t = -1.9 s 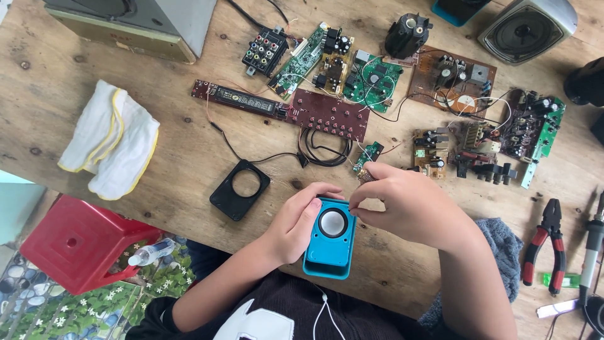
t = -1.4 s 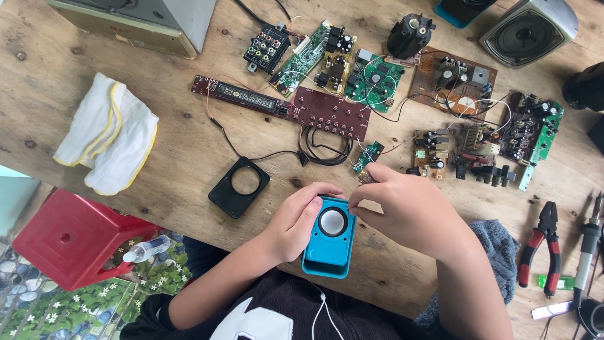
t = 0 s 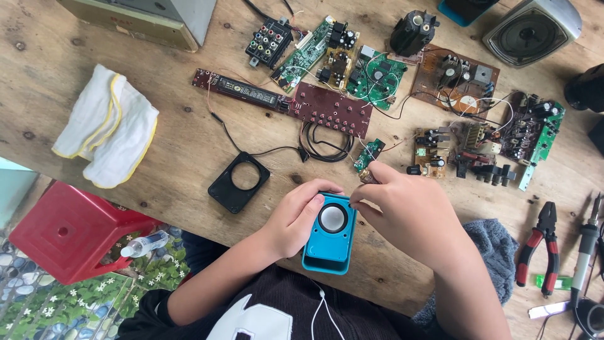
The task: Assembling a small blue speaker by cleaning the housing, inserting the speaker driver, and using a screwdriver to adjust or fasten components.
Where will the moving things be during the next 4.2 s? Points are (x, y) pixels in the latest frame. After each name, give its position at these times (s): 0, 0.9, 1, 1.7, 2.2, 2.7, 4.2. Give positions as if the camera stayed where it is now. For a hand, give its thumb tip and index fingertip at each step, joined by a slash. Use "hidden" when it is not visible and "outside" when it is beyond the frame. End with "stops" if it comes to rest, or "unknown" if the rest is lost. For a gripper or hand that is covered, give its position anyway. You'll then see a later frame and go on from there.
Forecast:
small blue speaker: (329, 234) (329, 233) (330, 233) (330, 233) (330, 233) (345, 246) (341, 248)
clear-handled tester screwdriver: hidden (390, 198) (391, 196) (391, 195) (395, 201) hidden (385, 220)
left hand: (322, 195)/(341, 194) (319, 196)/(342, 194) (319, 197)/(341, 195) (319, 196)/(341, 194) (323, 198)/(344, 198) (367, 213)/(362, 207) (357, 209)/(369, 212)
right hand: (360, 203)/(358, 207) (394, 200)/(391, 194) (396, 199)/(393, 192) (396, 196)/(398, 191) (388, 206)/(382, 208) (375, 226)/(368, 200) (397, 235)/(378, 203)

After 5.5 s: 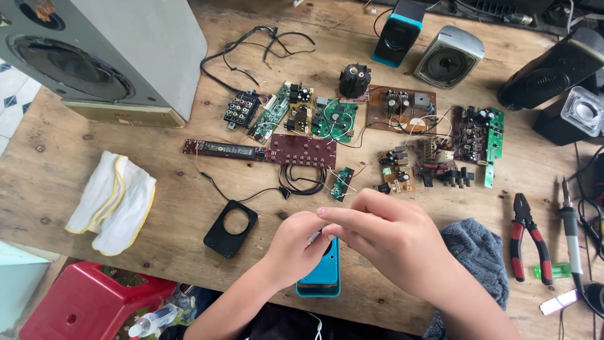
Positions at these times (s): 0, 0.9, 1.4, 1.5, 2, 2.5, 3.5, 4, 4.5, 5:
small blue speaker: (322, 267) (323, 266) (324, 264) (324, 264) (323, 266) (321, 267) (315, 250) (318, 244) stops
clear-handled tester screwdriver: (319, 233) (319, 233) (337, 225) (341, 222) (352, 220) (361, 218) (394, 229) stops
tiny dark screw: hidden hidden hidden hidden hidden hidden hidden hidden (356, 224) (341, 246)
left hand: (326, 229)/(337, 232) (326, 230)/(349, 216) (331, 226)/(342, 229) (330, 228)/(335, 234) (334, 228)/(340, 232) (330, 230)/(350, 217) (321, 300)/(310, 223) (322, 280)/(311, 216) (325, 290)/(316, 220) (325, 289)/(321, 227)
right hand: (333, 230)/(322, 210) (333, 229)/(324, 218) (343, 232)/(330, 216) (341, 230)/(334, 215) (363, 237)/(316, 221) (376, 220)/(372, 196) (365, 213)/(368, 215) (349, 219)/(349, 212) (359, 226)/(361, 224) (346, 251)/(355, 253)

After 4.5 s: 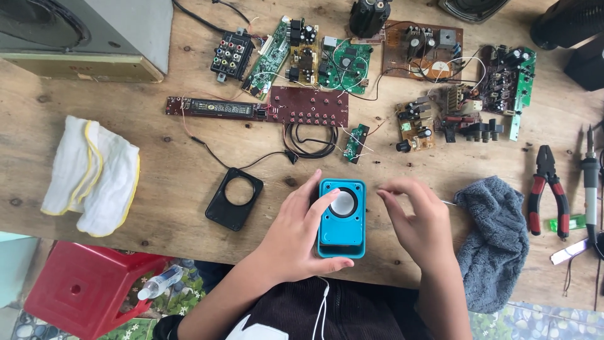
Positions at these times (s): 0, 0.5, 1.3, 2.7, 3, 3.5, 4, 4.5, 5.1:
clear-handled tester screwdriver: (420, 195) (420, 195) (420, 195) (413, 195) (421, 198) (423, 221) (423, 225) (430, 231) (428, 225)
tiny dark screw: (379, 192) (367, 219) (356, 220) hidden hidden (360, 216) stops
left hand: (350, 266)/(337, 191) (350, 265)/(342, 199) (351, 267)/(342, 205) (350, 266)/(341, 207) (355, 268)/(355, 219) (358, 253)/(358, 225) (353, 249)/(359, 226) (349, 248)/(363, 221) (349, 248)/(361, 221)
right hand: (382, 194)/(385, 191) (371, 224)/(384, 226) (363, 220)/(358, 220) (402, 202)/(401, 179) (406, 198)/(407, 190) (432, 228)/(449, 219) (434, 234)/(452, 222) (443, 239)/(463, 228) (440, 234)/(460, 223)

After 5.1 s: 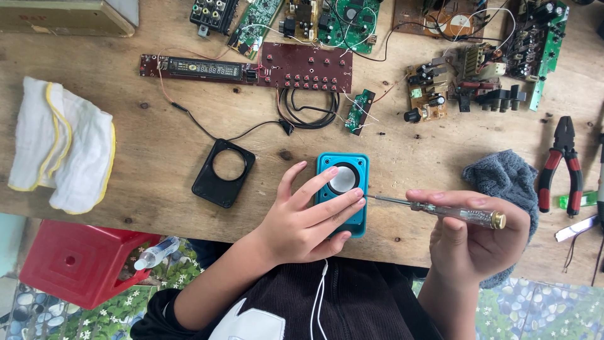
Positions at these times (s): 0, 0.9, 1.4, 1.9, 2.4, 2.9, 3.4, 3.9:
small blue speaker: (342, 195) (344, 195) (344, 196) (349, 195) (353, 195) stops
clear-handled tester screwdriver: (440, 210) (440, 215) (422, 209) (489, 215) (491, 220) (497, 222) (483, 220) (477, 218)
tiny dark screw: (361, 196) (361, 196) (361, 196) hidden hidden hidden (379, 198) (376, 197)
left hand: (348, 231)/(361, 202) (348, 230)/(364, 205) (346, 226)/(352, 209) (350, 196)/(365, 202) (353, 193)/(369, 194) (348, 199)/(365, 200) (365, 200)/(375, 201) (364, 201)/(372, 199)
right hand: (453, 221)/(476, 207) (443, 223)/(491, 214) (419, 214)/(457, 199) (515, 220)/(562, 213) (516, 230)/(569, 218) (522, 233)/(574, 222) (505, 231)/(552, 218) (495, 228)/(544, 216)

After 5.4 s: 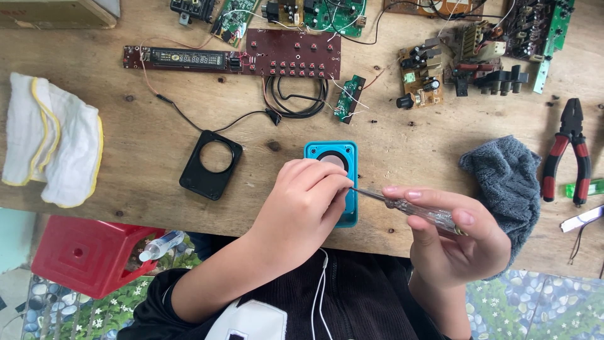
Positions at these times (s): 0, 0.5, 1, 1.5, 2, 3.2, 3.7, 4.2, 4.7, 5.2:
clear-handled tester screwdriver: (411, 209) (381, 227) (381, 217) (376, 207) (371, 206) (374, 226) (369, 206) (375, 195) (361, 197) (364, 200)
left hand: (341, 191)/(349, 188) (347, 187)/(347, 188) (345, 187)/(345, 187) (342, 187)/(346, 182) (347, 185)/(348, 183) (341, 190)/(362, 186) (347, 190)/(370, 189) (351, 192)/(367, 181) (351, 195)/(371, 190) (354, 194)/(369, 186)
right hand: (415, 217)/(461, 214) (372, 241)/(402, 258) (379, 230)/(406, 227) (381, 226)/(395, 222) (384, 228)/(391, 228) (378, 231)/(376, 211) (384, 233)/(364, 188) (398, 203)/(387, 166) (372, 231)/(368, 199) (358, 235)/(367, 202)

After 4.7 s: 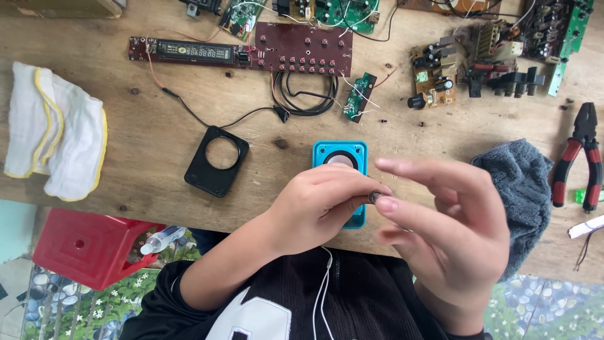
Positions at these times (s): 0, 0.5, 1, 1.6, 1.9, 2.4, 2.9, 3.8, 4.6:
small blue speaker: (341, 183) (342, 181) (341, 182) (340, 184) (336, 190) (337, 193) (348, 213) (352, 171) (344, 171)
clear-handled tester screwdriver: (379, 199) (381, 203) (381, 204) (417, 204) (494, 193) (421, 165) (429, 170) (399, 202) (397, 205)
tiny dark screw: (383, 121) (383, 121) (383, 121) (383, 121) (383, 121) (383, 121) (376, 144) (363, 187) (358, 186)
left hand: (364, 196)/(386, 191) (366, 194)/(383, 186) (365, 192)/(377, 192) (367, 192)/(397, 179) (277, 155)/(302, 141) (334, 209)/(327, 149) (346, 246)/(340, 178) (349, 190)/(331, 154) (336, 189)/(329, 153)
right hand: (390, 235)/(386, 202) (374, 238)/(384, 204) (367, 227)/(383, 212) (435, 209)/(438, 217) (481, 187)/(476, 177) (403, 143)/(398, 131) (390, 133)/(394, 127) (367, 188)/(365, 188) (361, 186)/(360, 186)

